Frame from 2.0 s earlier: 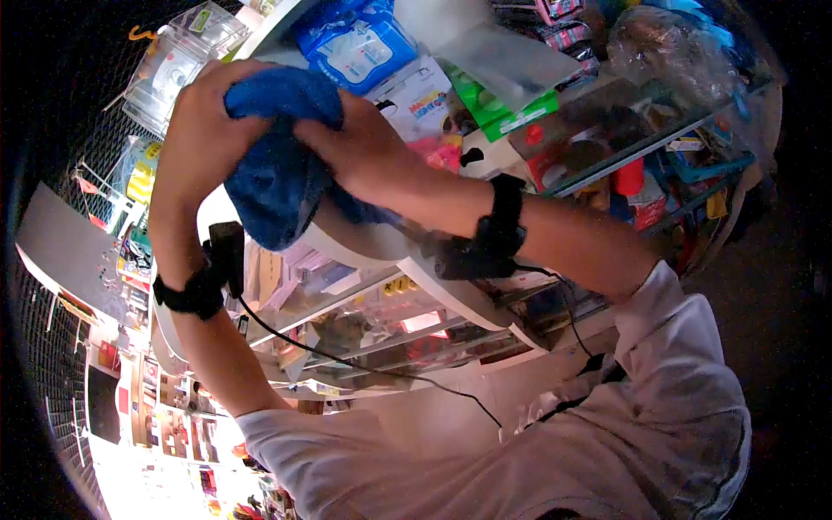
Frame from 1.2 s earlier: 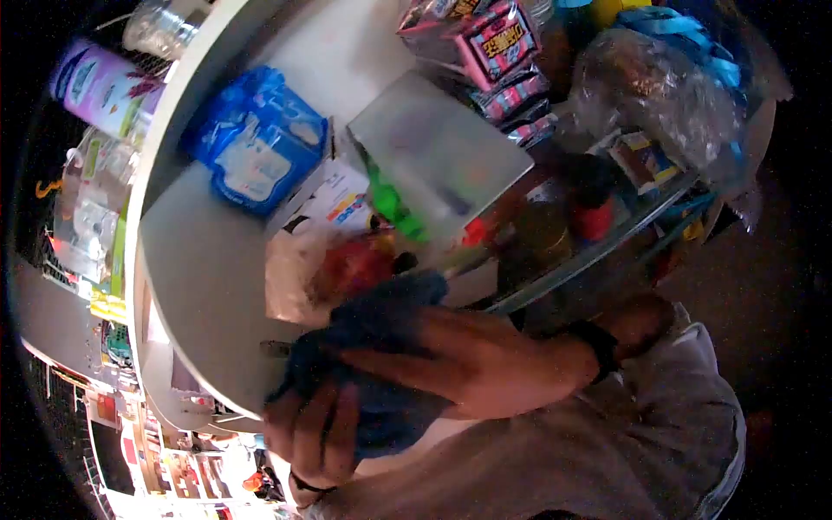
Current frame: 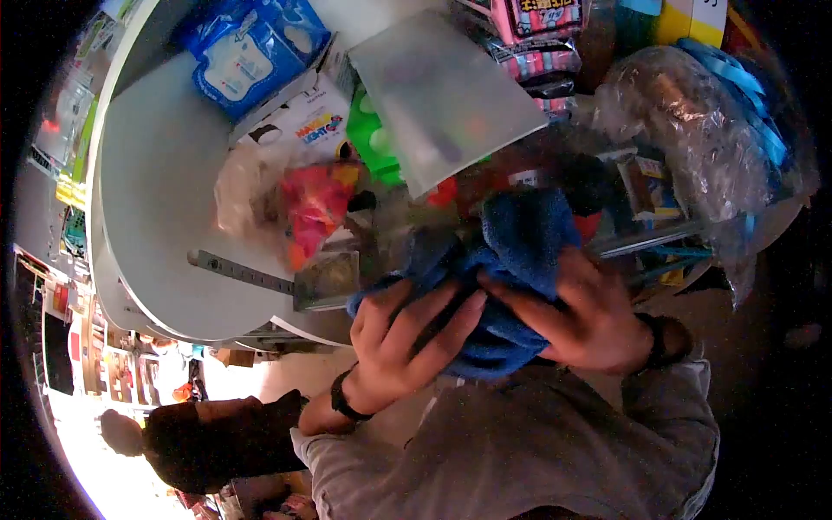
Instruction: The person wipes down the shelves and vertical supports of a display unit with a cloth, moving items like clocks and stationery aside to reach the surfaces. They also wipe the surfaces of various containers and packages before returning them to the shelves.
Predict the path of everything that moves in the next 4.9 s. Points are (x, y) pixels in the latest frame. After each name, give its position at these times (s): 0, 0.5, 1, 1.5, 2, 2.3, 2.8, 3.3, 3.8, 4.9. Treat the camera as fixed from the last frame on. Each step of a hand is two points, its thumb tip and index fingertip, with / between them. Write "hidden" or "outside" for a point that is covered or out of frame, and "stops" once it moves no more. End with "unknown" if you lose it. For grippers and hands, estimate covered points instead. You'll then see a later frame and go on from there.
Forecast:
blue cleaning cloth: (487, 283) (488, 292) (434, 311) (262, 344) (216, 330) (227, 333) (184, 331) (183, 334) (162, 340) (152, 336)
left hand: (448, 324)/(473, 300) (452, 330)/(475, 307) (401, 348)/(409, 326) (251, 352)/(239, 345) (219, 342)/(202, 331) (220, 345)/(212, 334) (182, 337)/(178, 331) (178, 340)/(174, 333) (163, 347)/(157, 342) (154, 337)/(147, 330)
right hand: (516, 329)/(494, 286) (519, 321)/(489, 287) (460, 337)/(417, 313) (281, 356)/(250, 345) (221, 351)/(201, 335) (247, 352)/(216, 331) (194, 344)/(177, 331) (197, 345)/(176, 334) (171, 348)/(154, 340) (159, 341)/(146, 333)

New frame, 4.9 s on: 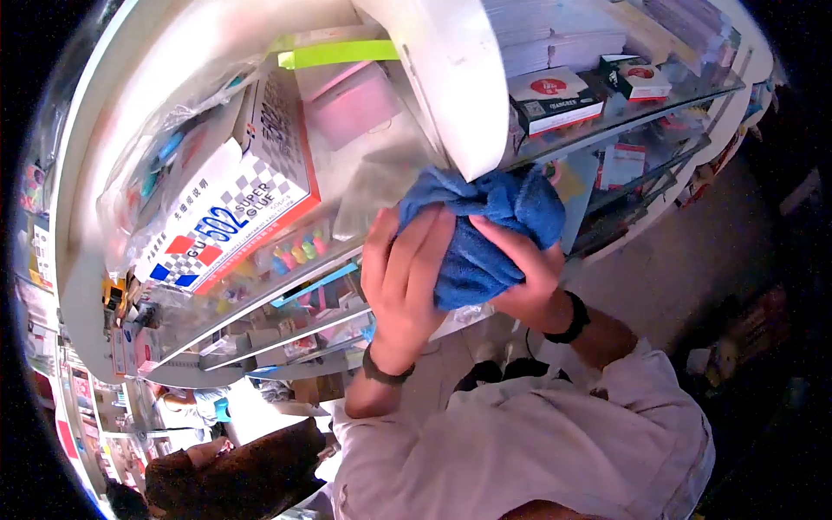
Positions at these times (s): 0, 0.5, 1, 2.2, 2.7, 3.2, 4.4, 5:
blue cleaning cloth: (478, 231) (343, 269) (260, 307) (283, 341) (251, 360) (206, 409) (187, 394) (190, 387)
left hand: (453, 256)/(447, 214) (342, 306)/(302, 256) (264, 332)/(228, 298) (273, 356)/(265, 337) (243, 371)/(233, 357) (202, 414)/(192, 408) (192, 393)/(180, 382) (196, 382)/(188, 368)
right hand: (465, 271)/(467, 217) (360, 307)/(312, 255) (278, 334)/(237, 298) (295, 359)/(272, 331) (267, 373)/(248, 351) (220, 421)/(200, 402) (190, 403)/(179, 391) (190, 398)/(177, 387)

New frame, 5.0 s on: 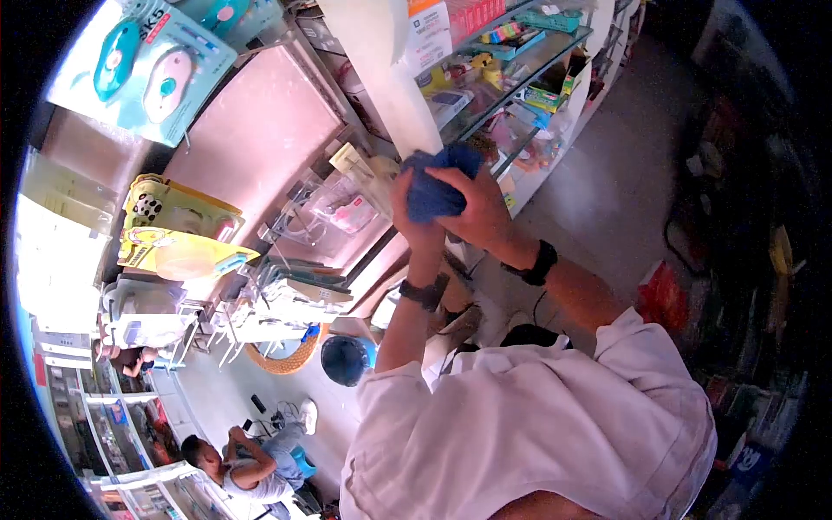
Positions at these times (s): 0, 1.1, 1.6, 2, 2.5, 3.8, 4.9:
blue cleaning cloth: (438, 182) (454, 303) (460, 396) (428, 402) (225, 402) (166, 371) (155, 389)
left hand: (430, 189)/(405, 171) (444, 305)/(443, 283) (452, 402)/(454, 386) (415, 408)/(420, 390) (223, 400)/(207, 390) (170, 378)/(154, 363) (154, 389)/(145, 386)
right hand: (439, 213)/(429, 168) (459, 312)/(461, 286) (461, 406)/(467, 386) (427, 414)/(434, 392) (235, 413)/(215, 400) (175, 375)/(159, 359) (164, 387)/(157, 386)

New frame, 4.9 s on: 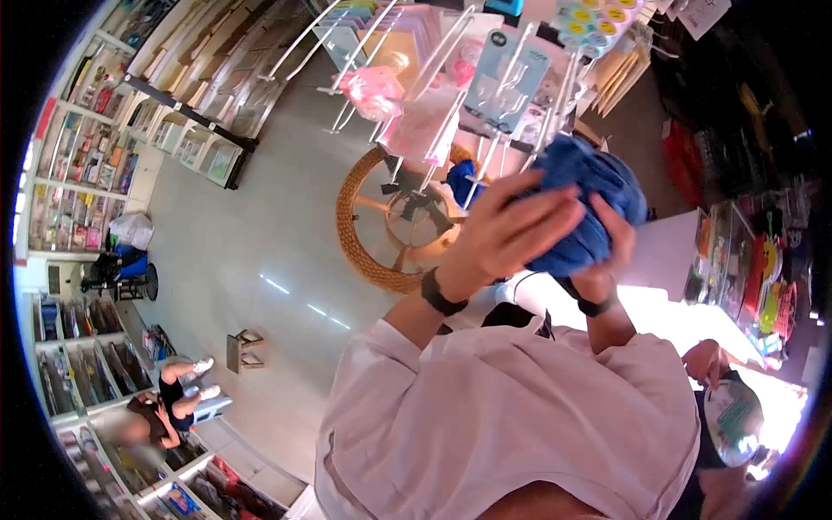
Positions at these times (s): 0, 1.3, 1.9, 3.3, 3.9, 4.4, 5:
blue cleaning cloth: (582, 205) (373, 262) (345, 237) (232, 145) (184, 169) (152, 220) (127, 262)
left hand: (554, 231)/(573, 203) (360, 261)/(363, 254) (333, 236)/(334, 230) (229, 150)/(231, 147) (180, 171)/(181, 171) (150, 222)/(150, 224) (125, 263)/(126, 265)
right hand: (544, 229)/(583, 194) (369, 273)/(370, 256) (339, 244)/(348, 235) (230, 145)/(234, 139) (187, 169)/(188, 166) (153, 218)/(153, 219) (128, 261)/(128, 262)

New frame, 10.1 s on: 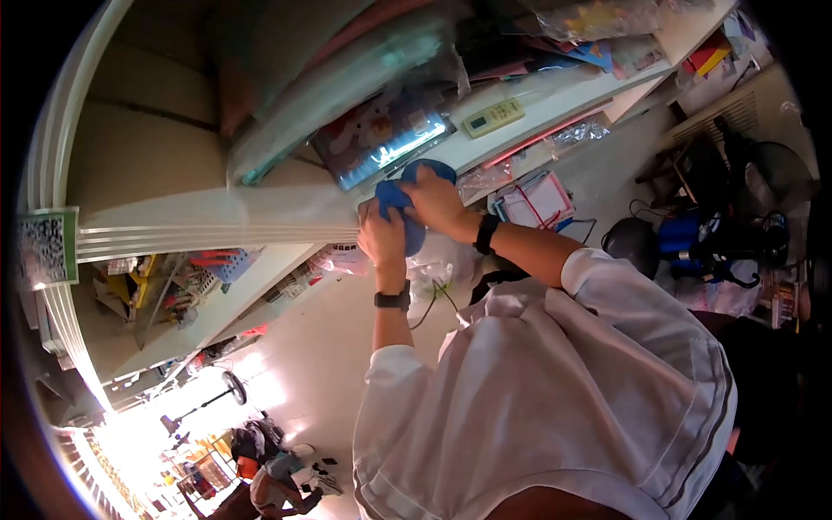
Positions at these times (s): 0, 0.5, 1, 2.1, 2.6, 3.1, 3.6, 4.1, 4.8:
blue cleaning cloth: (407, 201) (459, 177) (465, 174) (651, 91) (645, 91) (632, 96) (493, 166) (364, 231) (304, 247)
left hand: (392, 207)/(381, 198) (443, 183)/(433, 171) (458, 197)/(439, 182) (637, 106)/(640, 86) (632, 111)/(631, 93) (622, 114)/(619, 99) (481, 188)/(471, 173) (357, 251)/(335, 241) (301, 260)/(277, 252)
right hand: (412, 208)/(399, 183) (462, 187)/(459, 161) (477, 178)/(464, 166) (651, 91)/(656, 82) (642, 89)/(650, 82) (627, 93)/(636, 87) (499, 168)/(500, 152) (381, 239)/(362, 217) (301, 256)/(294, 242)

